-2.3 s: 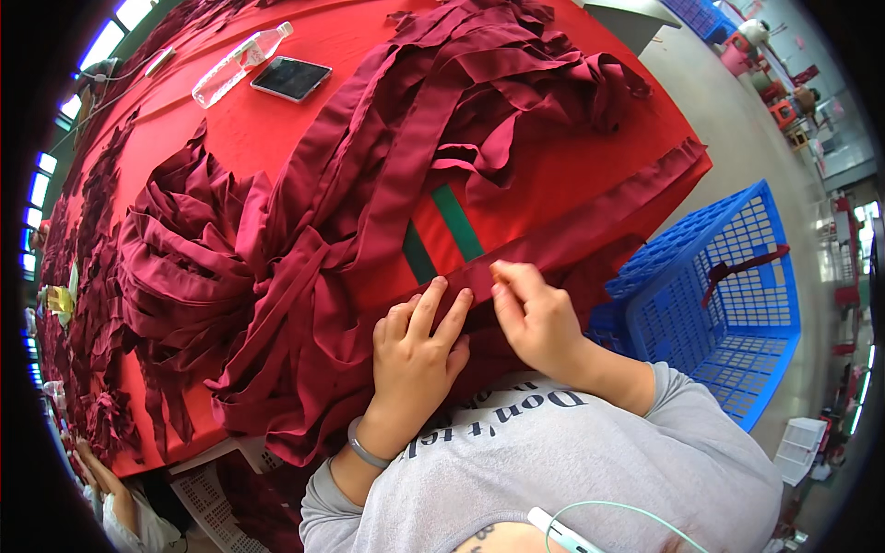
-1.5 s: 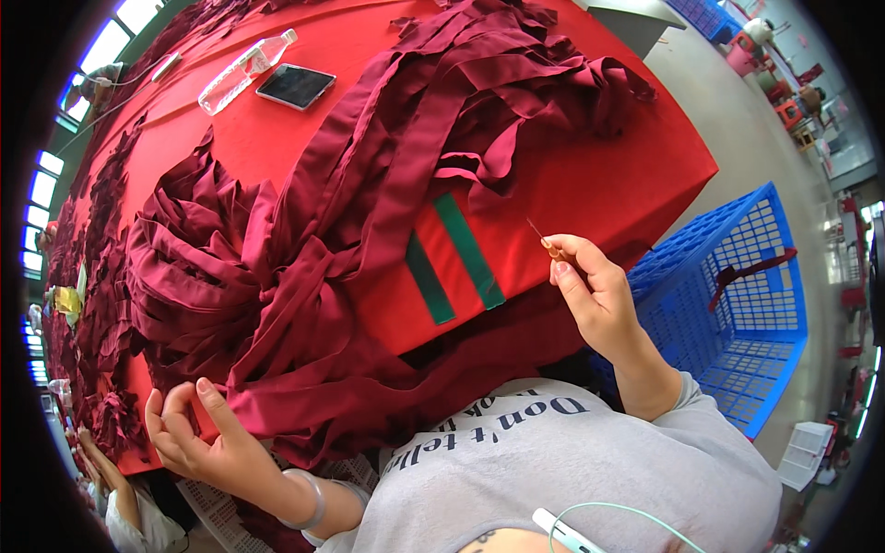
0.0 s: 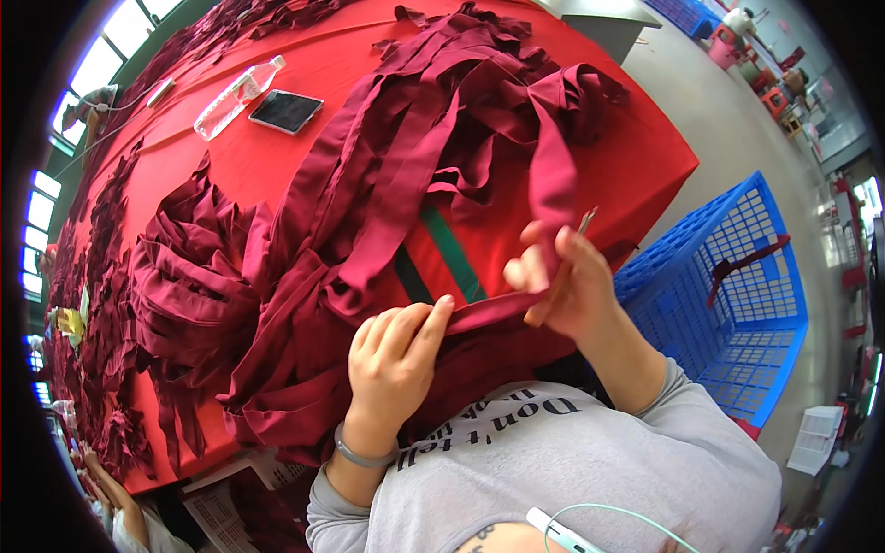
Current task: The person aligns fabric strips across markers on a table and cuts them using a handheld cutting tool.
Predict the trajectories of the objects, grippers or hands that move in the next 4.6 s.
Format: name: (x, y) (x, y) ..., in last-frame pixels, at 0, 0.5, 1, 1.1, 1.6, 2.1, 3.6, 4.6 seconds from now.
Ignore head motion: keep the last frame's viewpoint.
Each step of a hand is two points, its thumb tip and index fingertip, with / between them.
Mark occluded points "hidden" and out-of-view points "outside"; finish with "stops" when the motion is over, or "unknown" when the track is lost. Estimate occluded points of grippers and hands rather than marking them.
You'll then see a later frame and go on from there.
small handheld cutting tool: (560, 272) (705, 146) (698, 152) (682, 161) (460, 277) (464, 288) (457, 304) (456, 291)
maroon fabric strip: (495, 311) (527, 248) (537, 245) (539, 240) (540, 247) (529, 251) (521, 258) (523, 256)
left hand: (429, 331)/(442, 303) (371, 360)/(393, 331) (364, 363)/(378, 325) (368, 365)/(376, 327) (445, 349)/(444, 313) (462, 350)/(462, 310) (456, 352)/(451, 309) (455, 352)/(459, 311)
right hand: (566, 228)/(530, 241) (689, 119)/(683, 113) (696, 147)/(690, 152) (694, 149)/(694, 154) (494, 319)/(476, 283) (483, 315)/(473, 286) (478, 339)/(468, 312) (476, 324)/(468, 299)

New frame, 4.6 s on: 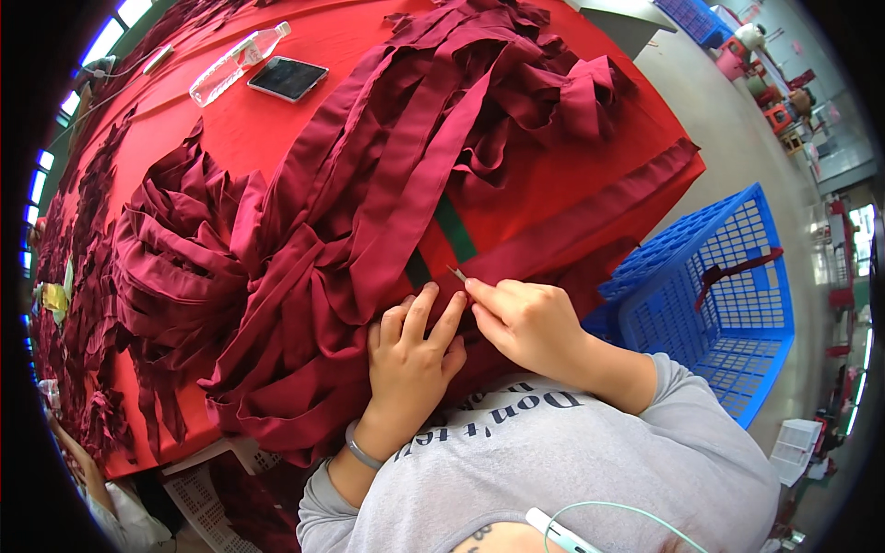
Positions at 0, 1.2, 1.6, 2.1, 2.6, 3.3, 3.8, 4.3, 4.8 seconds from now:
small handheld cutting tool: (460, 276) (446, 261) (487, 205) (599, 214) (566, 249) (719, 168) (715, 168) (647, 199) (464, 283)
maroon fabric strip: (532, 245) (464, 281) (475, 268) (405, 383) hidden hidden hidden hidden hidden
maroon fabric strip: hidden hidden hidden hidden (455, 164) (540, 251) (537, 251) (493, 271) (532, 253)
left hand: (454, 340)/(461, 297) (439, 335)/(444, 298) (438, 331)/(444, 296) (245, 394)/(240, 374) (380, 290)/(378, 267) (391, 326)/(373, 325) (385, 320)/(372, 306) (433, 337)/(433, 303) (456, 339)/(454, 294)
right hand: (479, 312)/(473, 285) (467, 257)/(468, 253) (489, 217)/(490, 216) (563, 218)/(597, 233) (531, 251)/(545, 288) (708, 137)/(699, 126) (701, 160)/(710, 167) (529, 259)/(524, 210) (489, 326)/(477, 294)

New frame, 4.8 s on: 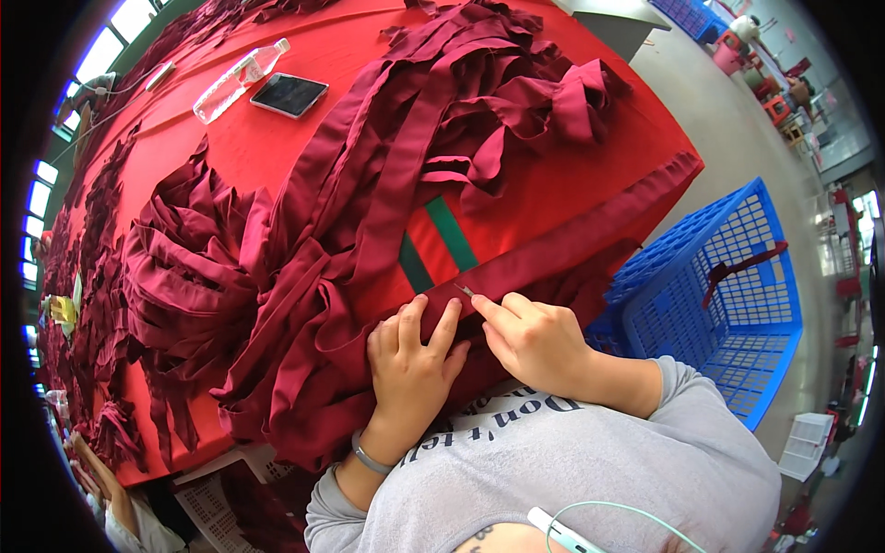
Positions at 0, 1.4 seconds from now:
right hand: (492, 331)/(480, 301) (469, 329)/(459, 297)

